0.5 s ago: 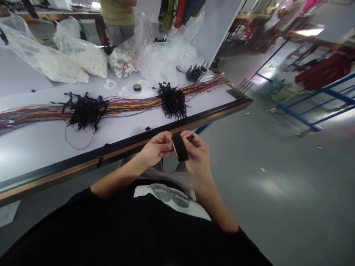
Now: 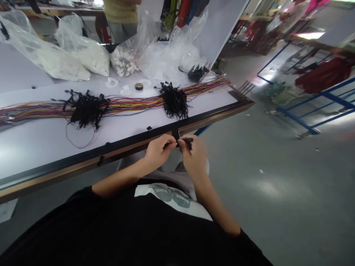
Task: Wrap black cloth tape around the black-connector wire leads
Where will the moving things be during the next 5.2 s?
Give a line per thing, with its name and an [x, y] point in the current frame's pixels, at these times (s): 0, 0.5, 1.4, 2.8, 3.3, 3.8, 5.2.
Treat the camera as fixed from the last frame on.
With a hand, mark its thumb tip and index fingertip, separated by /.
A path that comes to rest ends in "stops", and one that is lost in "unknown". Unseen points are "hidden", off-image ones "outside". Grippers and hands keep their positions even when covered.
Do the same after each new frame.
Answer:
black cloth tape roll: [176, 135] [164, 136] [173, 137] [165, 136] [175, 135] [169, 134] [168, 157]
black-connector wire lead: [179, 142] [182, 142] [180, 142] [184, 140] [183, 143] [186, 146] [189, 144]
left hand: [174, 143]/[173, 142] [177, 141]/[172, 140] [173, 143]/[173, 141] [177, 149]/[174, 142] [175, 145]/[176, 144] [178, 137]/[175, 139] [173, 173]/[172, 148]
right hand: [180, 139]/[178, 140] [184, 139]/[183, 144] [181, 139]/[180, 142] [183, 136]/[184, 141] [182, 141]/[182, 144] [179, 141]/[181, 146] [181, 139]/[183, 145]

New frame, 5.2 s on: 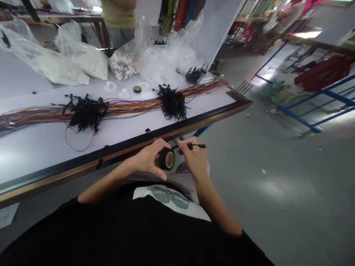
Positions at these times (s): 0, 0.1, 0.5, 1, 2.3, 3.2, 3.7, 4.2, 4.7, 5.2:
black cloth tape roll: [166, 159] [176, 150] [170, 140] [162, 139] [160, 142] [165, 139] [164, 142] [174, 160] [173, 153] [175, 150]
black-connector wire lead: [187, 146] [190, 146] [186, 147] [191, 147] [194, 143] [194, 139] [193, 140] [197, 139] [197, 146] [173, 136]
left hand: [172, 174]/[171, 149] [172, 167]/[171, 151] [171, 147]/[171, 148] [171, 142]/[167, 144] [172, 153]/[168, 146] [170, 149]/[168, 150] [170, 138]/[170, 146] [179, 178]/[172, 156] [170, 151]/[169, 153] [166, 147]/[163, 152]
right hand: [179, 140]/[182, 146] [179, 141]/[181, 147] [174, 144]/[175, 145] [176, 143]/[178, 148] [178, 140]/[180, 146] [175, 144]/[176, 145] [174, 145]/[176, 149] [176, 143]/[180, 148] [174, 144]/[176, 149] [169, 150]/[167, 143]

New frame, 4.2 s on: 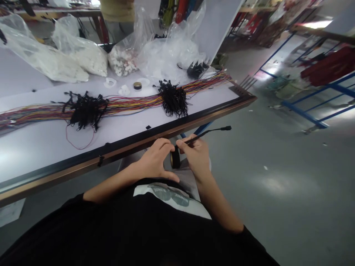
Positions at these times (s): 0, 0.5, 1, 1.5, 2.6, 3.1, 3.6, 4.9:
black cloth tape roll: [175, 157] [174, 150] [176, 148] [172, 147] [172, 155] [175, 153] [179, 150] [194, 102]
black-connector wire lead: [199, 136] [198, 143] [174, 133] [168, 137] [168, 145] [168, 139] [187, 148] [104, 110]
left hand: [180, 176]/[173, 153] [171, 149]/[170, 150] [167, 144]/[163, 149] [169, 148]/[163, 152] [165, 157]/[164, 160] [169, 156]/[168, 158] [177, 159]/[170, 165] [105, 115]/[104, 113]
right hand: [177, 140]/[181, 146] [175, 141]/[177, 146] [170, 147]/[168, 140] [172, 149]/[167, 142] [173, 156]/[171, 155] [174, 154]/[174, 155] [179, 150]/[175, 150] [192, 90]/[192, 95]

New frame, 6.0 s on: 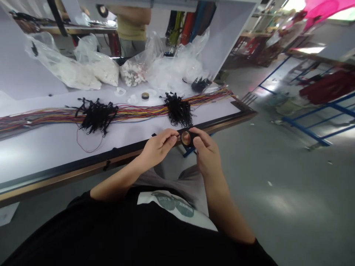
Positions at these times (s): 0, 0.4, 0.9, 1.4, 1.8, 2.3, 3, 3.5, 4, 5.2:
black cloth tape roll: [187, 138] [187, 143] [185, 146] [187, 149] [183, 151] [188, 151] [185, 140] [176, 154] [179, 135] [175, 145]
black-connector wire lead: [179, 134] [179, 145] [174, 140] [178, 141] [181, 140] [181, 145] [180, 149] [191, 146] [182, 145] [181, 145]
left hand: [175, 137]/[178, 137] [178, 147]/[179, 149] [180, 144]/[181, 139] [181, 147]/[179, 149] [176, 143]/[178, 142] [179, 149]/[180, 148] [181, 149]/[173, 148] [181, 147]/[178, 145] [176, 146]/[174, 142] [171, 149]/[172, 148]
right hand: [192, 137]/[188, 129] [190, 136]/[189, 134] [181, 150]/[185, 129] [183, 148]/[178, 141] [184, 146]/[177, 146] [180, 146]/[177, 151] [184, 148]/[175, 137] [190, 145]/[184, 144] [181, 144]/[180, 144] [180, 145]/[179, 143]

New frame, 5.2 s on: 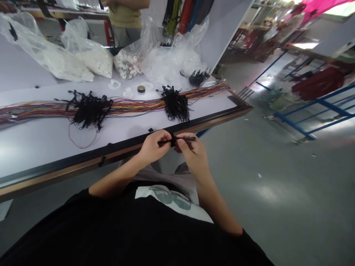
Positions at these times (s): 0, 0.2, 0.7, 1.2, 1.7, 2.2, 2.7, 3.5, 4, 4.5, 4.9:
black cloth tape roll: [172, 139] [175, 144] [174, 131] [174, 155] [174, 133] [168, 157] [173, 130] [173, 136] [168, 135] [175, 138] [168, 136]
black-connector wire lead: [179, 139] [178, 140] [181, 143] [188, 143] [185, 143] [188, 142] [186, 143] [190, 143] [193, 146] [194, 145] [196, 149]
left hand: [169, 143]/[170, 143] [173, 143]/[172, 141] [175, 144]/[171, 130] [175, 174]/[174, 151] [174, 143]/[172, 133] [173, 174]/[173, 150] [173, 141]/[170, 130] [171, 144]/[172, 145] [174, 134]/[173, 141] [174, 145]/[173, 145] [178, 137]/[174, 141]
right hand: [177, 139]/[176, 138] [177, 139]/[177, 142] [179, 138]/[180, 141] [179, 139]/[181, 144] [178, 139]/[179, 144] [177, 138]/[180, 143] [177, 138]/[178, 143] [177, 140]/[179, 143] [177, 140]/[179, 145] [177, 141]/[179, 144] [176, 143]/[176, 144]

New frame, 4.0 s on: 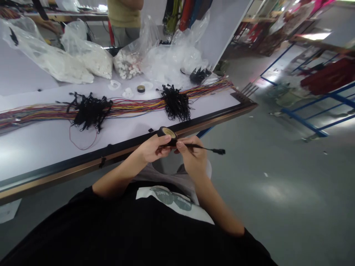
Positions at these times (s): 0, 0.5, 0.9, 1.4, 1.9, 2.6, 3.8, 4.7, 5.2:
black cloth tape roll: [167, 135] [175, 138] [167, 136] [175, 153] [170, 134] [172, 156] [169, 150] hidden hidden
black-connector wire lead: [193, 146] [195, 145] [196, 149] [202, 145] [199, 146] [202, 143] [163, 140] [164, 137] [164, 130]
left hand: [173, 134]/[173, 141] [174, 145]/[172, 145] [177, 137]/[174, 141] [175, 149]/[169, 144] [176, 140]/[171, 139] [174, 151]/[170, 149] [166, 153]/[166, 153] [162, 157]/[159, 159] [166, 153]/[164, 157]
right hand: [177, 140]/[179, 145] [177, 142]/[179, 144] [176, 143]/[175, 145] [178, 143]/[181, 146] [175, 142]/[176, 145] [178, 143]/[180, 146] [172, 154]/[164, 144] [168, 154]/[166, 145] [171, 145]/[169, 141]

